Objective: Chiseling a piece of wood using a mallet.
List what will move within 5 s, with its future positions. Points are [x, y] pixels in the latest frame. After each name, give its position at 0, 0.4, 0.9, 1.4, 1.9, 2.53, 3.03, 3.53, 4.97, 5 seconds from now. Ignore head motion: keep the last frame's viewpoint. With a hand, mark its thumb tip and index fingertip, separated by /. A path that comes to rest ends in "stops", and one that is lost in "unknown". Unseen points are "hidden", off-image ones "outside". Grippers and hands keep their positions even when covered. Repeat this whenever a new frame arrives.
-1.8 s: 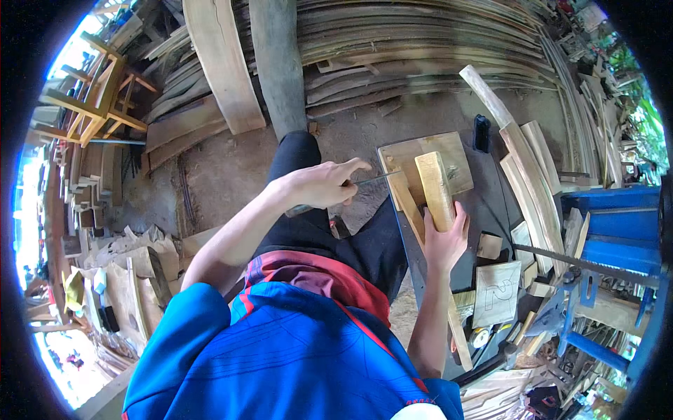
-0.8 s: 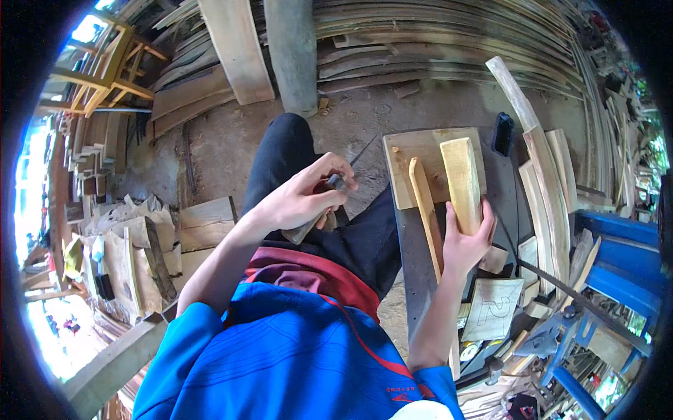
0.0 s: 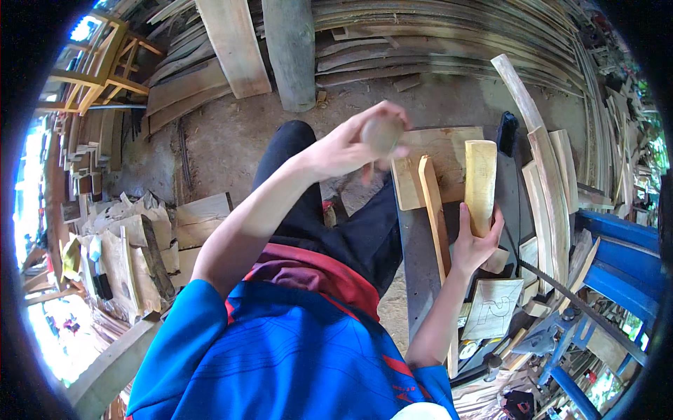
wooden-handled chisel: [382, 140] [443, 96] [457, 109] [456, 100] [471, 96] [414, 58] [448, 75] [455, 94] [474, 133] [470, 129]
yellow wooden block mallet: [481, 187] [480, 187] [480, 186] [481, 186] [483, 185] [479, 186] [478, 185] [478, 184] [530, 167] [532, 157]
left hand: [400, 158]/[407, 125] [479, 123]/[447, 129] [466, 138]/[445, 136] [467, 126]/[446, 124] [496, 120]/[472, 119] [413, 22]/[423, 46] [483, 69]/[473, 74] [487, 105]/[459, 115] [499, 159]/[479, 155] [494, 155]/[474, 152]
right hand: [464, 204]/[491, 202] [464, 205]/[489, 201] [464, 204]/[489, 201] [466, 203]/[490, 200] [467, 202]/[492, 200] [466, 203]/[490, 201] [465, 202]/[490, 200] [463, 203]/[490, 199] [552, 234]/[564, 201] [516, 214]/[541, 189]

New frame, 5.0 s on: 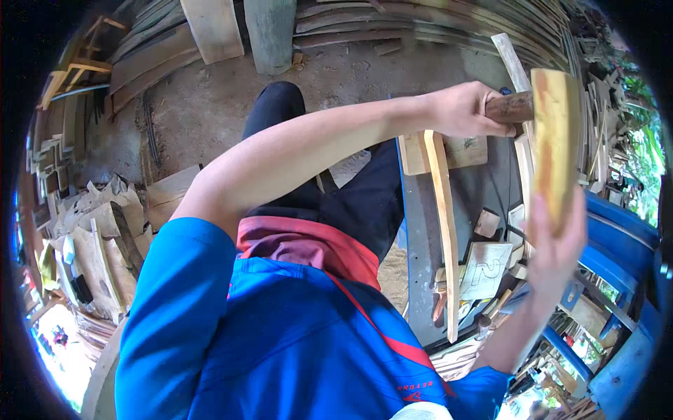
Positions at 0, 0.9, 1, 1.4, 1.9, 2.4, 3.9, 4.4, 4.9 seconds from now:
wooden-handled chisel: [494, 109] [503, 113] [509, 119] [507, 121] [501, 119] [498, 111] [491, 108] [490, 105] [495, 113]
yellow wooden block mallet: [555, 149] [607, 171] [610, 220] [622, 233] [597, 169] [560, 156] [563, 143] [578, 145] [563, 148]
left hand: [516, 138]/[495, 131] [519, 141]/[498, 132] [524, 149]/[503, 138] [523, 145]/[501, 135] [515, 144]/[495, 134] [516, 142]/[495, 133] [506, 139]/[489, 130] [502, 139]/[494, 132] [510, 146]/[489, 134]
right hand: [542, 198]/[555, 177] [604, 235]/[592, 200] [596, 242]/[600, 202] [602, 229]/[598, 202] [610, 226]/[595, 195] [569, 200]/[564, 177] [588, 206]/[587, 177] [515, 196]/[521, 172] [553, 201]/[558, 174]

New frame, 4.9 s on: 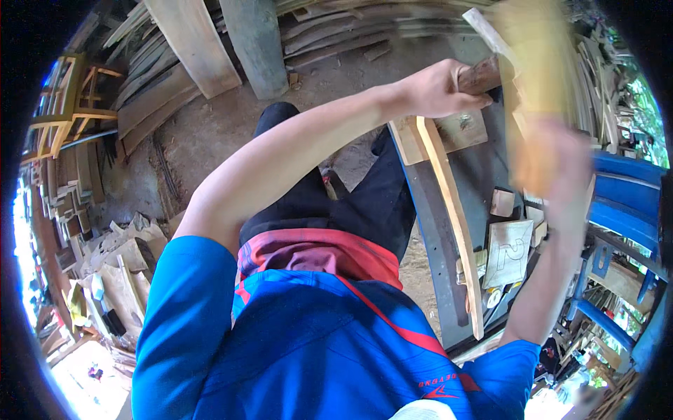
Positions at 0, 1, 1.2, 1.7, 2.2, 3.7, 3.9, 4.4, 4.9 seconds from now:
wooden-handled chisel: [466, 82] [462, 77] [467, 79] [440, 86] [407, 92] [374, 115] stops
yellow wooden block mallet: [539, 92] [521, 102] [566, 137] [490, 150] [470, 123] [463, 124] [463, 125] hidden hidden
left hand: [489, 109]/[468, 104] [481, 103]/[460, 102] [482, 104]/[473, 98] [464, 103]/[452, 103] [433, 111]/[428, 106] [412, 115]/[409, 111] stops
right hand: [546, 149]/[545, 122] [552, 131]/[531, 124] [545, 157]/[527, 146] [470, 171]/[469, 159] [452, 132]/[457, 127] [444, 137]/[452, 133] [445, 137]/[453, 132] unknown

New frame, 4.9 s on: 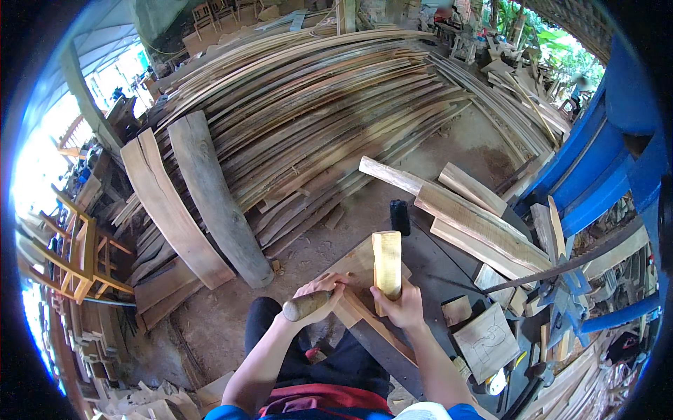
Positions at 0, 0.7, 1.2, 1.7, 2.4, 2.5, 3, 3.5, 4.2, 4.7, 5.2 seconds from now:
wooden-handled chisel: [317, 300] [330, 297] [334, 297] [322, 303] [343, 324] [346, 320] [344, 316] [342, 324] [281, 284] [241, 274] [261, 252]
left hand: [343, 288]/[344, 282] [349, 288]/[349, 279] [350, 289]/[349, 281] [346, 289]/[347, 283] [349, 295]/[349, 284] [349, 294]/[347, 284] [348, 290]/[345, 281] [348, 295]/[345, 286] [308, 260]/[320, 281] [265, 258]/[279, 294] [283, 258]/[285, 271]

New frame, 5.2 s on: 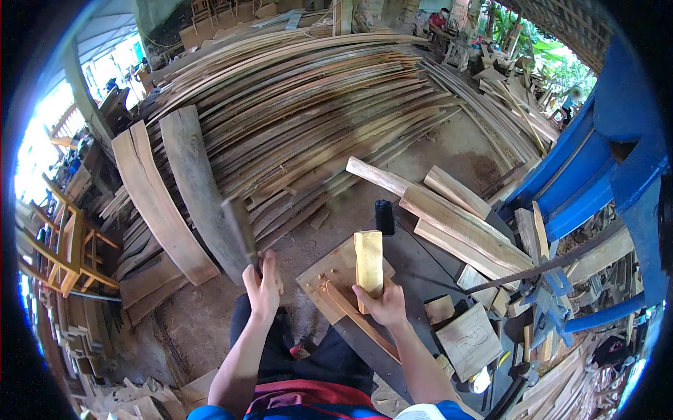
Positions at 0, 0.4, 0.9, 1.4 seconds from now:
wooden-handled chisel: [248, 247] [277, 269] [293, 261] [280, 247]
left hand: [269, 253]/[271, 266] [298, 268]/[286, 264] [299, 264]/[305, 264] [295, 253]/[294, 252]

